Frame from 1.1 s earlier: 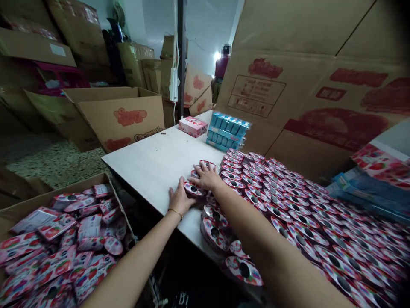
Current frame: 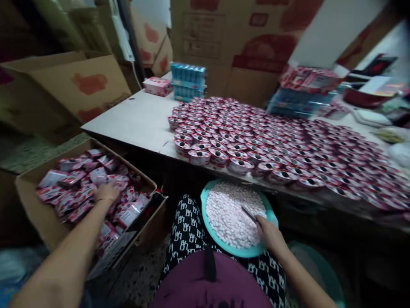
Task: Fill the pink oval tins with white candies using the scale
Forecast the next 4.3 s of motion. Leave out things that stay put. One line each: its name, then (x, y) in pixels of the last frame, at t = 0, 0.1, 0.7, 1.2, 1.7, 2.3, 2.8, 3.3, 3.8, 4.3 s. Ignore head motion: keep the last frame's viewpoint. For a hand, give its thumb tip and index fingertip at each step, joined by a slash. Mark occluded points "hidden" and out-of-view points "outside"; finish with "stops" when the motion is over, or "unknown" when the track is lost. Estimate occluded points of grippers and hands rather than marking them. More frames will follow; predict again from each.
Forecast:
pink oval tin: hidden hidden (211, 204) (213, 198) (222, 202) (214, 198) (217, 199) (219, 201) (219, 200) (182, 190)
narrow metal scoop: (250, 216) (257, 220) (265, 226) (250, 217) (247, 204) (246, 218) (244, 207) (245, 203) (250, 214) hidden
right hand: (260, 226)/(253, 222) (266, 230)/(258, 225) (279, 234)/(272, 234) (255, 217)/(248, 214) (260, 211)/(253, 210) (255, 222)/(249, 220) (256, 212)/(251, 215) (260, 207)/(256, 206) (268, 218)/(261, 220) (191, 184)/(179, 176)

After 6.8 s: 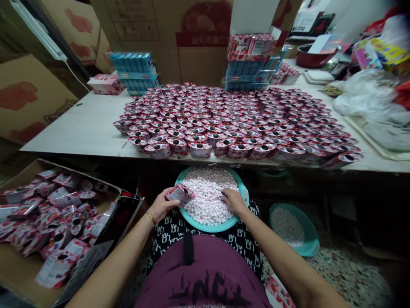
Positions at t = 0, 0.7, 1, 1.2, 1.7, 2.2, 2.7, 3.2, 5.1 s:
pink oval tin: (181, 195) (187, 188) (189, 189) (191, 189) (194, 188) (188, 189) (188, 189) (187, 189) (120, 134)
narrow metal scoop: (222, 198) (212, 187) (208, 188) (209, 187) (215, 195) (213, 187) (211, 188) (212, 191) (212, 193)
left hand: (180, 202)/(178, 189) (188, 195)/(185, 184) (194, 195)/(192, 185) (195, 195)/(193, 185) (196, 196)/(192, 186) (191, 195)/(187, 184) stops
right hand: (222, 197)/(220, 194) (224, 192)/(220, 187) (220, 191)/(217, 187) (219, 190)/(219, 190) (218, 199)/(216, 194) (225, 194)/(221, 188) (224, 193)/(218, 187) (227, 196)/(221, 190) (217, 197)/(215, 191)

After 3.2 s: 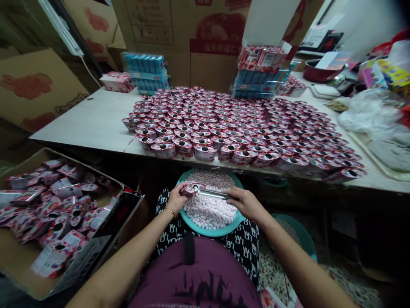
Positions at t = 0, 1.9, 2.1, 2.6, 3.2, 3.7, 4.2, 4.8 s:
pink oval tin: (189, 190) (128, 130) stops
pink oval tin: hidden hidden (92, 227) (140, 190) (197, 191) (198, 190) (182, 185) (198, 189)
narrow metal scoop: (215, 194) (213, 197) (214, 196) (218, 195) (216, 192) (227, 192) (221, 198) (215, 190)
right hand: (229, 201)/(223, 194) (218, 201)/(216, 195) (219, 201)/(218, 195) (225, 203)/(222, 196) (230, 199)/(225, 193) (240, 200)/(237, 199) (219, 201)/(217, 195) (226, 196)/(222, 191)

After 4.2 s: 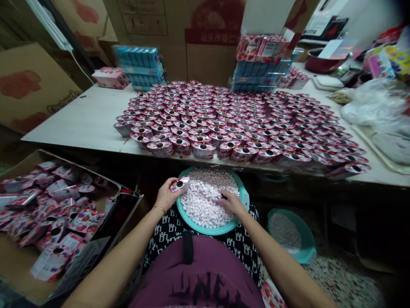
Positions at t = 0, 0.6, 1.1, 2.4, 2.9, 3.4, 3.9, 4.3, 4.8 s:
pink oval tin: (180, 184) (197, 188) (197, 188) (120, 135) stops
pink oval tin: hidden hidden hidden hidden (69, 213) (186, 187) (196, 188) (198, 190) (187, 188)
narrow metal scoop: (220, 196) (214, 189) (217, 191) hidden (218, 198) (222, 190) (220, 193) (212, 191) (226, 199)
left hand: (184, 190)/(180, 181) (199, 194)/(201, 184) (197, 194)/(200, 184) (100, 211)/(98, 203) (81, 215)/(73, 213) (182, 187)/(183, 182) (194, 184)/(194, 183) (195, 187)/(194, 185) (187, 187)/(184, 188)
right hand: (219, 200)/(217, 193) (226, 195)/(221, 190) (232, 198)/(225, 191) unknown

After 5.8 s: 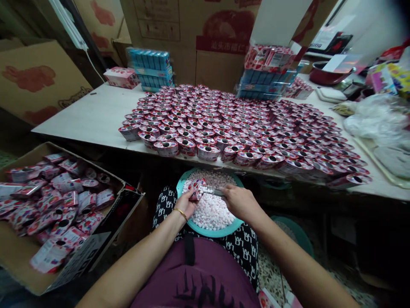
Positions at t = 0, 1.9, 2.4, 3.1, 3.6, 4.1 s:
pink oval tin: (197, 190) (129, 138) stops
pink oval tin: hidden hidden (110, 192) (185, 190) (201, 192) (195, 188)
narrow metal scoop: (214, 192) (219, 209) (220, 203) (225, 199) (223, 194) (232, 192)
right hand: (224, 197)/(221, 193) (224, 210)/(218, 207) (220, 208)/(217, 201) (234, 207)/(231, 201) (233, 200)/(228, 196) (244, 199)/(239, 198)

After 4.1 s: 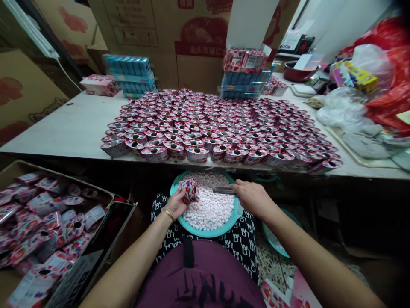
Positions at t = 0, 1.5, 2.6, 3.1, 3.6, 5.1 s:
pink oval tin: (188, 191) (193, 194) (188, 197) (170, 126) (174, 127) hidden
narrow metal scoop: (224, 190) (210, 191) hidden (222, 206) stops
left hand: (187, 189)/(188, 185) (187, 190)/(191, 189) (181, 191)/(187, 193) (109, 192)/(123, 185) (171, 182)/(169, 178) unknown
right hand: (236, 195)/(232, 195) (220, 192)/(217, 194) (200, 195)/(185, 187) (163, 123)/(160, 116) (230, 204)/(239, 201) unknown

